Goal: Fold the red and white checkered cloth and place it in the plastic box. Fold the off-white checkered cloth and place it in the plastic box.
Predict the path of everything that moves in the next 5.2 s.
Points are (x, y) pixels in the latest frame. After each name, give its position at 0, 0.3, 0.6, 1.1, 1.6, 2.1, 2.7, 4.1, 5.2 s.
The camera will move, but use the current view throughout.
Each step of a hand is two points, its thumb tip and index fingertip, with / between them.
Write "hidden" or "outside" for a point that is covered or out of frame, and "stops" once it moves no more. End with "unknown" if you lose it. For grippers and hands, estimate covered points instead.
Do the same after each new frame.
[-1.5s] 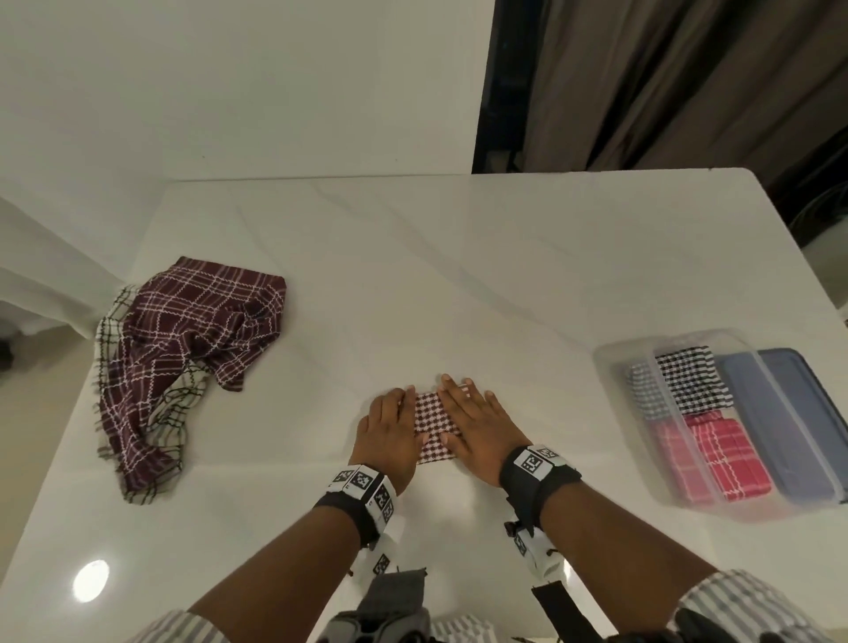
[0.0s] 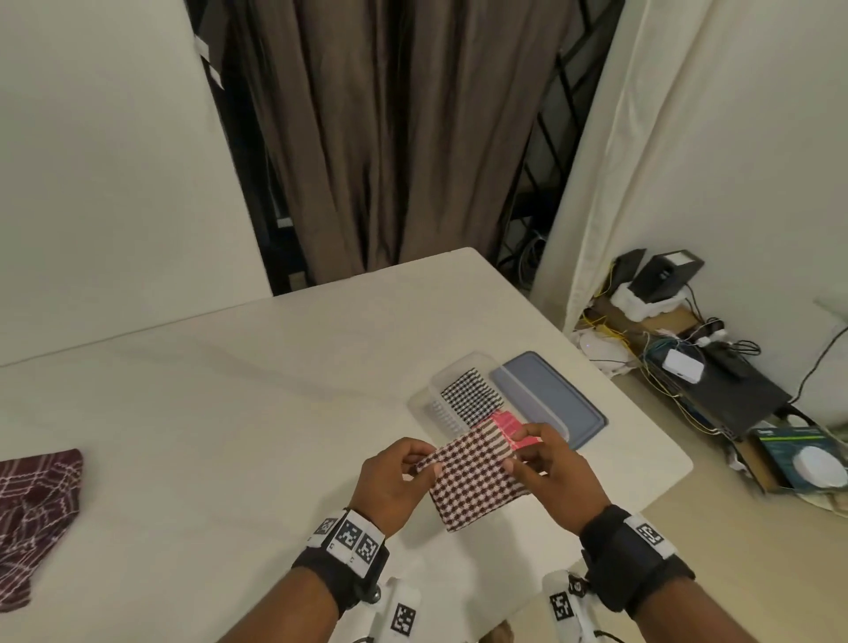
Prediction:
red and white checkered cloth: (474, 473) (503, 402) (486, 386) (477, 392) (468, 394) stops
off-white checkered cloth: outside outside outside outside outside outside outside outside (253, 468)
left hand: (441, 463)/(435, 448) (474, 394)/(468, 383) (459, 370)/(456, 363) (454, 381)/(448, 369) (429, 392)/(426, 385) (194, 516)/(195, 504) outside outside (137, 430)/(144, 427)
right hand: (509, 456)/(515, 437) (537, 392)/(541, 388) (513, 369)/(517, 368) (505, 376)/(501, 382) (467, 367)/(460, 370) (277, 444)/(268, 450) (97, 580)/(78, 592) outside (239, 364)/(233, 375)

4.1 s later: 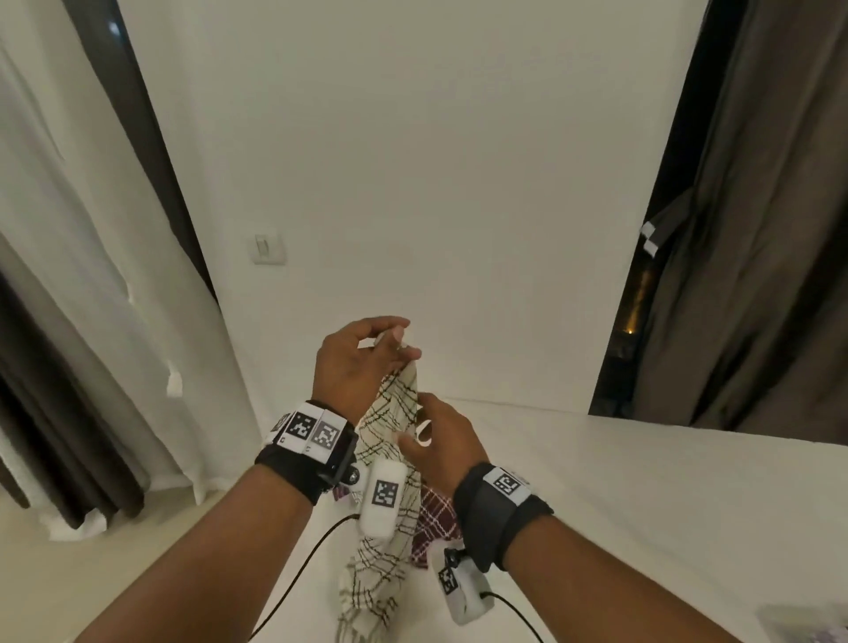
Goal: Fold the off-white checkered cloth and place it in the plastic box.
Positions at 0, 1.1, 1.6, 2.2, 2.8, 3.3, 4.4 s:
off-white checkered cloth: (382, 497) (665, 591) (641, 580) (583, 566) (611, 448) (650, 636) outside
left hand: (403, 330)/(407, 327) (623, 508)/(587, 501) (642, 500)/(634, 516) (542, 461)/(531, 450) (499, 391)/(513, 382) outside outside/(558, 586)
right hand: (394, 432)/(402, 411) (699, 492)/(684, 498) (719, 528)/(725, 526) (697, 564)/(722, 565) outside outside outside/(585, 601)

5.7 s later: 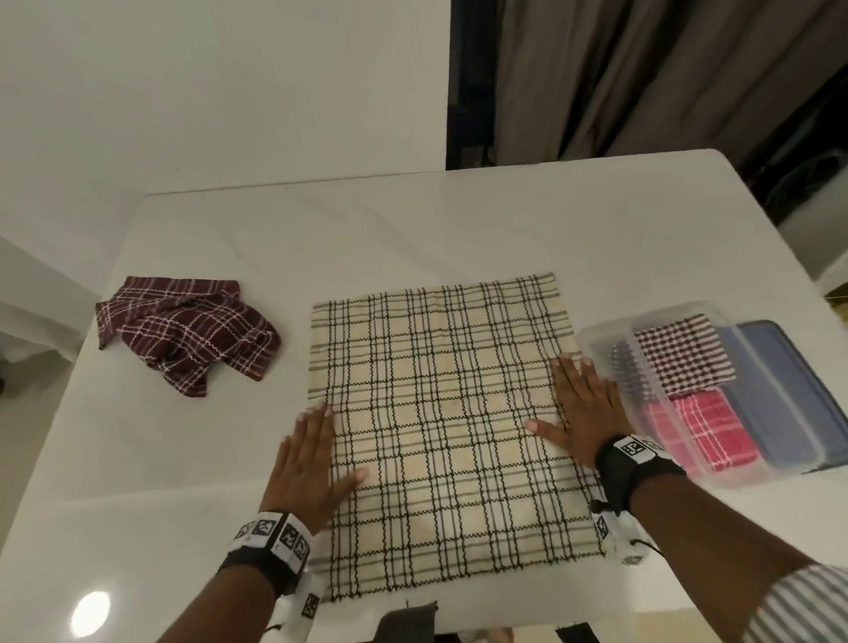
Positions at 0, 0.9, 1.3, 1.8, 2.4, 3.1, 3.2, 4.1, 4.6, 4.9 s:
off-white checkered cloth: (448, 427) (455, 431) (466, 461) (450, 449) (438, 410) (442, 413) (441, 415) (445, 424) stops
left hand: (361, 469)/(325, 413) (338, 568)/(358, 554) (275, 597)/(272, 599) (265, 433)/(269, 438) (303, 350)/(304, 357) (417, 481)/(375, 391) (391, 496)/(351, 399) (420, 444)/(424, 398) (453, 581)/(459, 527) (435, 568)/(447, 527)
right hand: (531, 421)/(559, 363) (605, 526)/(577, 503) (681, 537)/(678, 530) (628, 408)/(630, 403) (576, 341)/(578, 331) (461, 480)/(459, 385) (517, 476)/(523, 385) (502, 523)/(496, 525) (524, 581)/(507, 526) (533, 536)/(513, 502)

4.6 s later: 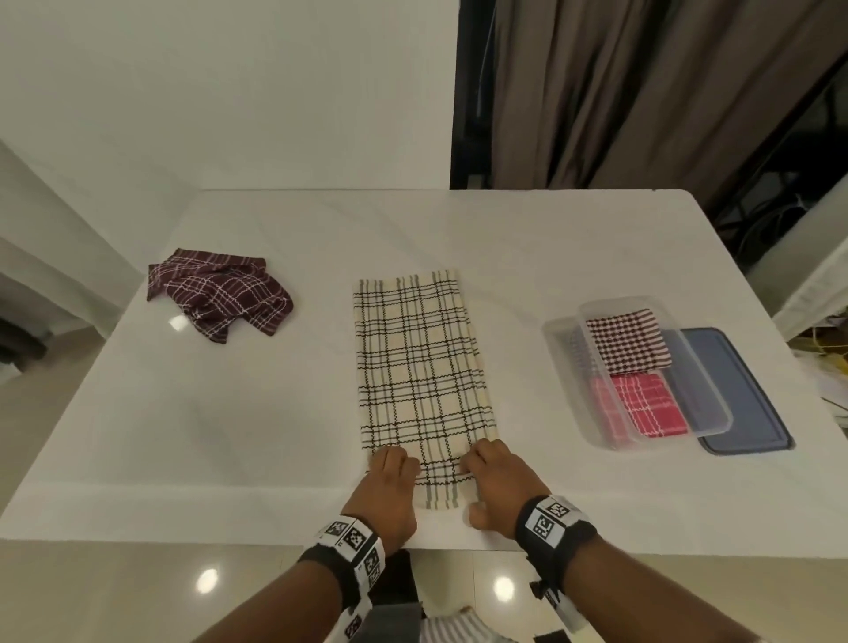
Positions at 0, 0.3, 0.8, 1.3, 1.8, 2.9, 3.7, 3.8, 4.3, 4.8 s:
off-white checkered cloth: (421, 384) (422, 381) (417, 386) (409, 395) (413, 378) (411, 379) (410, 383) (411, 381) (407, 378) (404, 403)
left hand: (409, 505)/(420, 464) (395, 494)/(410, 463) (352, 439)/(353, 446) (343, 392)/(345, 399) (357, 328)/(356, 335) (375, 418)/(369, 332) (388, 461)/(374, 412) (391, 460)/(388, 406) (361, 428)/(375, 388) (351, 430)/(356, 432)
right hand: (470, 511)/(461, 468) (483, 477)/(469, 449) (505, 441)/(502, 418) (482, 389)/(470, 375) (464, 353)/(450, 316) (427, 412)/(444, 344) (423, 444)/(434, 391) (419, 449)/(414, 395) (461, 417)/(429, 380) (465, 435)/(460, 427)

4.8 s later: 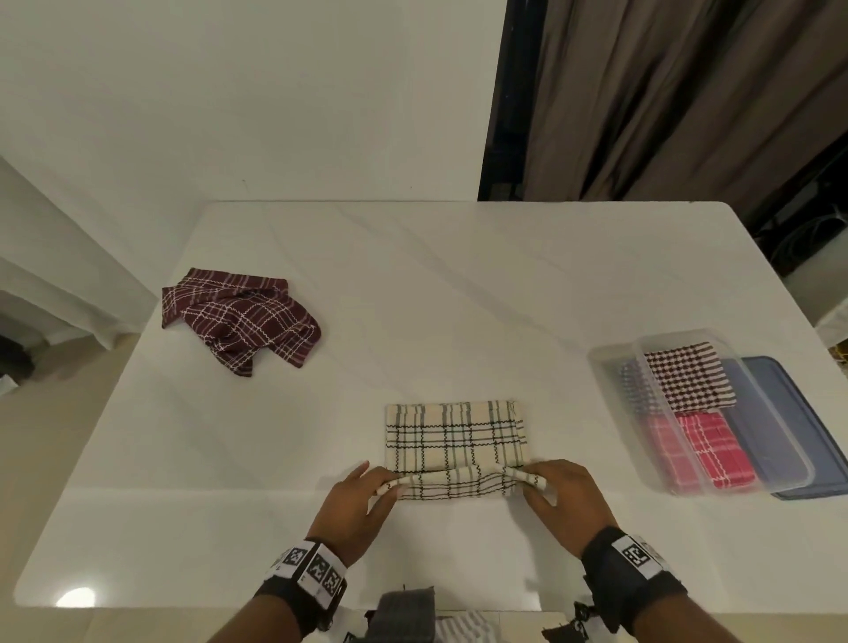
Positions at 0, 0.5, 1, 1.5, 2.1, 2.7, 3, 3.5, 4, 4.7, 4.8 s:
off-white checkered cloth: (456, 451) (456, 436) (454, 432) (448, 430) (456, 423) (466, 435) (458, 427) (457, 431) (452, 417) stops
left hand: (404, 485)/(405, 484) (396, 413)/(390, 424) (399, 410)/(391, 396) (444, 462)/(418, 412) (414, 421)/(398, 369) (465, 451)/(458, 451) (417, 455)/(417, 430) (440, 434)/(427, 449) (430, 415)/(421, 387) (462, 443)/(442, 385) (466, 441)/(446, 384)
right hand: (522, 486)/(516, 477) (516, 425)/(520, 437) (511, 418)/(516, 393) (459, 462)/(469, 409) (500, 452)/(493, 441) (479, 512)/(495, 430) (484, 469)/(473, 443) (478, 442)/(481, 442) (475, 406)/(481, 378) (452, 420)/(462, 375) (454, 423)/(463, 375)

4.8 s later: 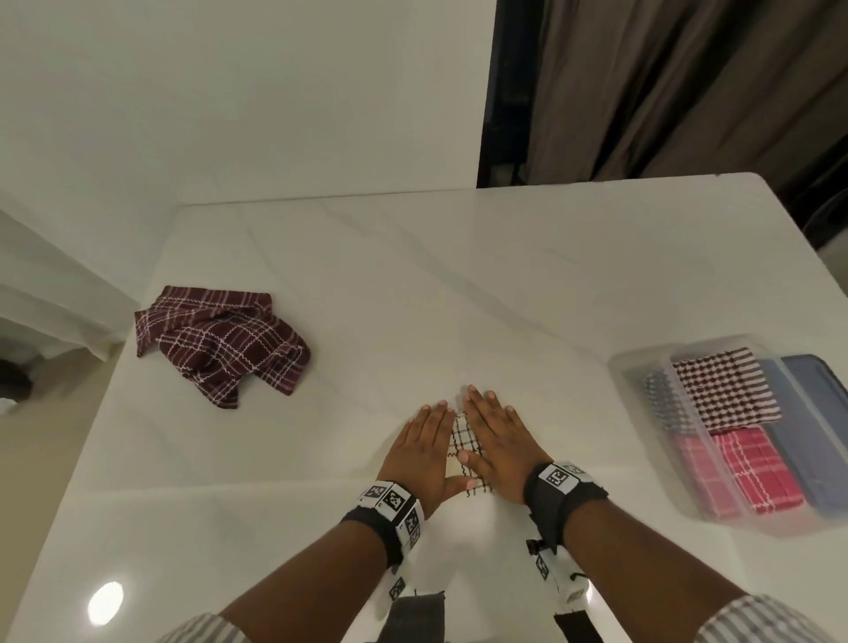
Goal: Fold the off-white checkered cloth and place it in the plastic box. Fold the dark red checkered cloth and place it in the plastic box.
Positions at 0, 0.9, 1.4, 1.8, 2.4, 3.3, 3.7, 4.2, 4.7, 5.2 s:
off-white checkered cloth: (465, 448) (564, 552) (754, 492) (824, 454) (786, 477) hidden hidden hidden hidden hidden
dark red checkered cloth: (223, 342) (223, 342) (223, 342) (223, 342) (223, 342) (223, 342) (223, 342) (243, 337) (246, 341) (262, 405)
left hand: (476, 474)/(450, 408) (568, 554)/(542, 514) (758, 458)/(733, 417) (801, 429)/(781, 396) (746, 432)/(733, 433) (593, 388)/(589, 369) (283, 394)/(292, 381) (290, 379)/(278, 366) (177, 289)/(183, 281) outside
right hand: (462, 453)/(469, 397) (610, 583)/(602, 561) (838, 528)/outside outside outside/(824, 466) (681, 368)/(654, 359) (372, 373)/(358, 369) (329, 413)/(321, 414) (250, 325)/(229, 305) (66, 288)/(101, 281)

